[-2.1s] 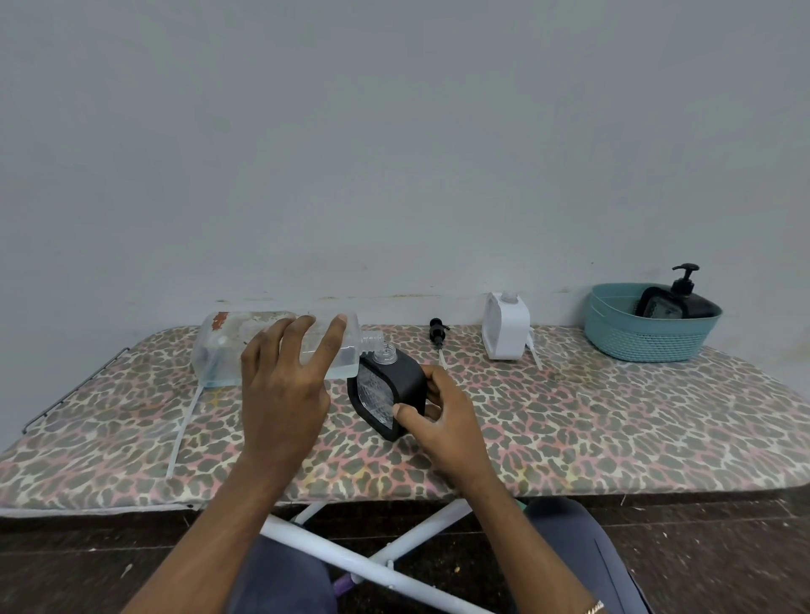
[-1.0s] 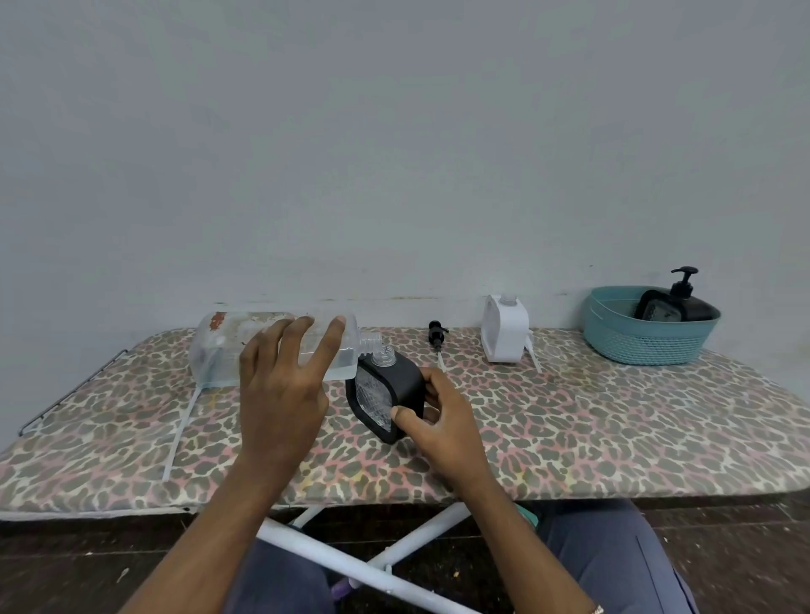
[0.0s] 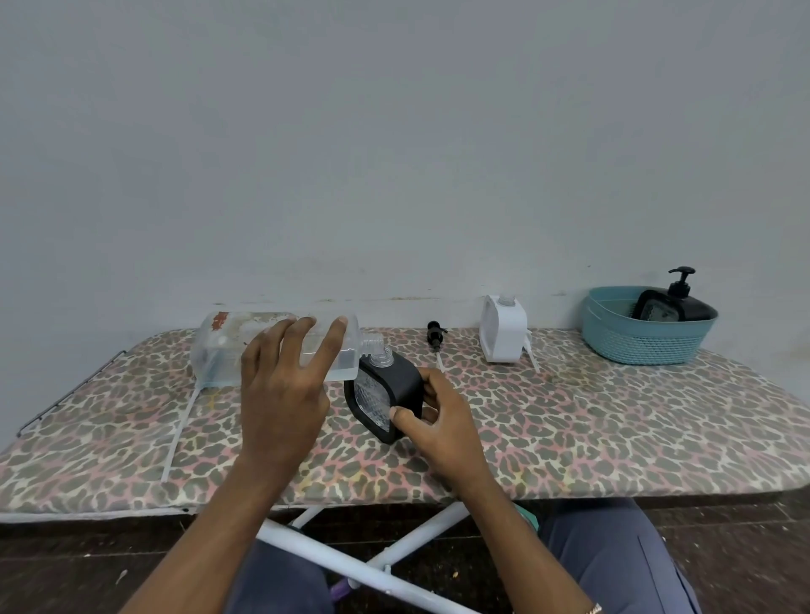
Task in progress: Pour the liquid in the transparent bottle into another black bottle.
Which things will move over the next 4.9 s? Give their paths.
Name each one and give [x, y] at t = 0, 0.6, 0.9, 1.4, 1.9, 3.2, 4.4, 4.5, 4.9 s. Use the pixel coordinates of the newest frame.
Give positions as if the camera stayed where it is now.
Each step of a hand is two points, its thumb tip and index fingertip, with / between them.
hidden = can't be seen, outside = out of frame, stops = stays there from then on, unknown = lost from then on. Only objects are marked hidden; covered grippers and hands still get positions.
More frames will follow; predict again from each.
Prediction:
large transparent bottle: [280, 348] [281, 349] [280, 349] [280, 348] [280, 347] [278, 351] [305, 353] stops
left hand: [284, 384]/[320, 320] [285, 381]/[321, 320] [286, 380]/[321, 319] [286, 380]/[321, 319] [285, 380]/[322, 318] [289, 380]/[320, 317] [339, 353]/[264, 317] [353, 352]/[289, 321] [416, 406]/[363, 361]
right hand: [394, 407]/[400, 381] [395, 408]/[401, 385] [394, 408]/[402, 384] [394, 407]/[402, 382] [393, 408]/[401, 382] [394, 407]/[400, 381] [380, 408]/[406, 387] [378, 408]/[408, 391] [428, 401]/[407, 404]

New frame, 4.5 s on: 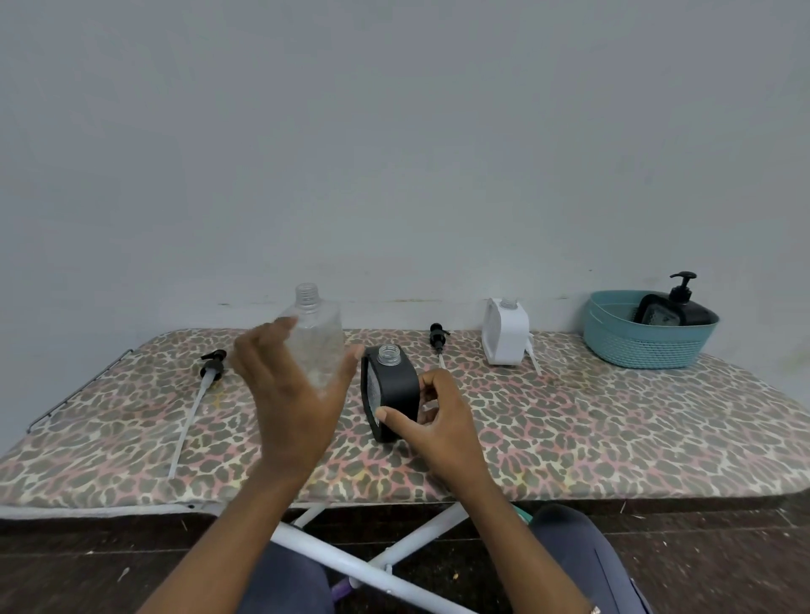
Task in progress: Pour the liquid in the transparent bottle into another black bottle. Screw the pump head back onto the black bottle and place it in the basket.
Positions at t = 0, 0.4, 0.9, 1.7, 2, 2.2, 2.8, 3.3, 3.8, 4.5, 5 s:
black square dispenser bottle: [390, 392] [388, 390] [389, 388] [388, 387] [388, 388] [387, 388] [389, 388] [386, 388] [386, 390] [385, 391] [422, 408]
black pump head with tube: [438, 338] [438, 338] [435, 343] [397, 253] [391, 315] [392, 338] [395, 340] [391, 341] [395, 342] [393, 344] [426, 354]
left hand: [358, 352]/[296, 321] [420, 406]/[368, 362] [396, 419]/[372, 386] [394, 412]/[372, 387] [397, 413]/[373, 389] [396, 413]/[374, 389] [395, 414]/[377, 385] [394, 413]/[376, 381] [397, 413]/[376, 386] [395, 414]/[372, 392] [411, 429]/[405, 379]
right hand: [382, 408]/[411, 392] [431, 402]/[411, 405] [423, 323]/[440, 322] [398, 261]/[393, 253] [387, 325]/[387, 313] [385, 357]/[387, 343] [382, 363]/[390, 349] [369, 361]/[399, 355] [371, 356]/[394, 352] [378, 352]/[380, 347] [431, 396]/[423, 342]

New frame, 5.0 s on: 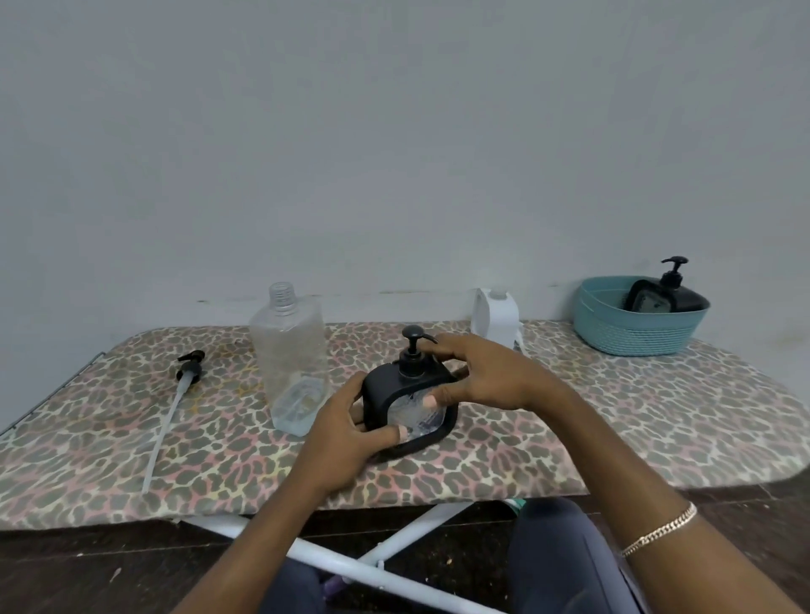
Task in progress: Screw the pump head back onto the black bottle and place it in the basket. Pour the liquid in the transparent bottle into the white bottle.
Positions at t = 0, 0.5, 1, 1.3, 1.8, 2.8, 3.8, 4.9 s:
large transparent bottle: [291, 362] [291, 362] [291, 362] [291, 362] [291, 362] [291, 362] [291, 362] [306, 347]
black square dispenser bottle: [410, 408] [555, 353] [665, 251] [659, 267] [638, 294] stops
black pump head with tube: [413, 352] [577, 295] [706, 195] [682, 222] [656, 259] [645, 272] stops
white square dispenser bottle: [496, 318] [496, 318] [496, 318] [496, 318] [496, 318] [497, 324] [430, 366] [419, 372]
left hand: [399, 430]/[392, 378] [541, 357]/[528, 316] [618, 231]/[590, 221] [650, 241]/[626, 255] [663, 243]/[642, 293] [506, 289]/[493, 279] [392, 365]/[378, 340] [319, 349]/[276, 316]
right hand: [418, 397]/[410, 339] [582, 342]/[578, 319] [683, 241]/[707, 242] [659, 260]/[703, 256] [630, 282]/[655, 294] [507, 301]/[530, 293] [417, 369]/[442, 350] [407, 377]/[431, 349]

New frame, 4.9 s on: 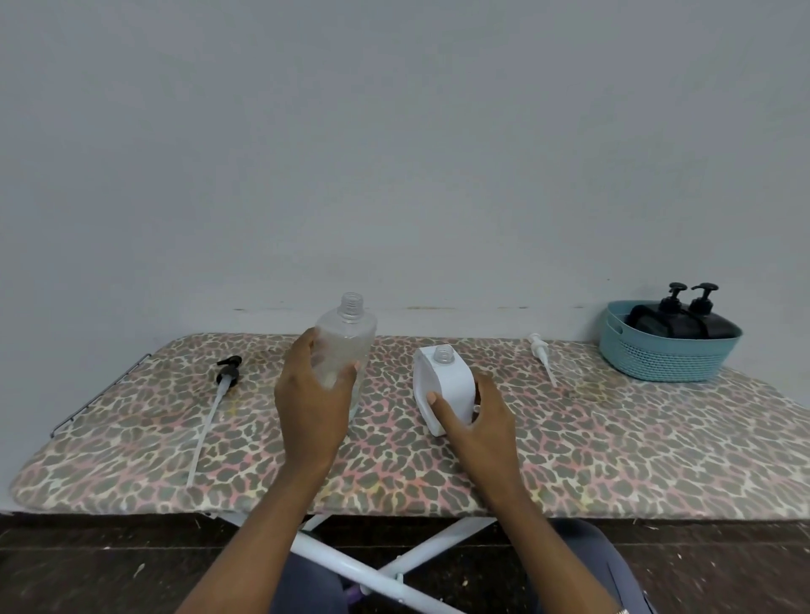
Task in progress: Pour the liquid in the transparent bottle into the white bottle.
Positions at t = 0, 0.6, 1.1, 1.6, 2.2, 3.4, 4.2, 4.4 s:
large transparent bottle: [339, 358] [340, 351] [337, 347] [334, 343] stops
left hand: [353, 361]/[314, 328] [350, 378]/[367, 328] [341, 378]/[364, 330] [334, 377]/[363, 330] stops
right hand: [436, 391]/[459, 365] [429, 401]/[452, 375] [426, 403]/[450, 374] [427, 402]/[449, 376] stops

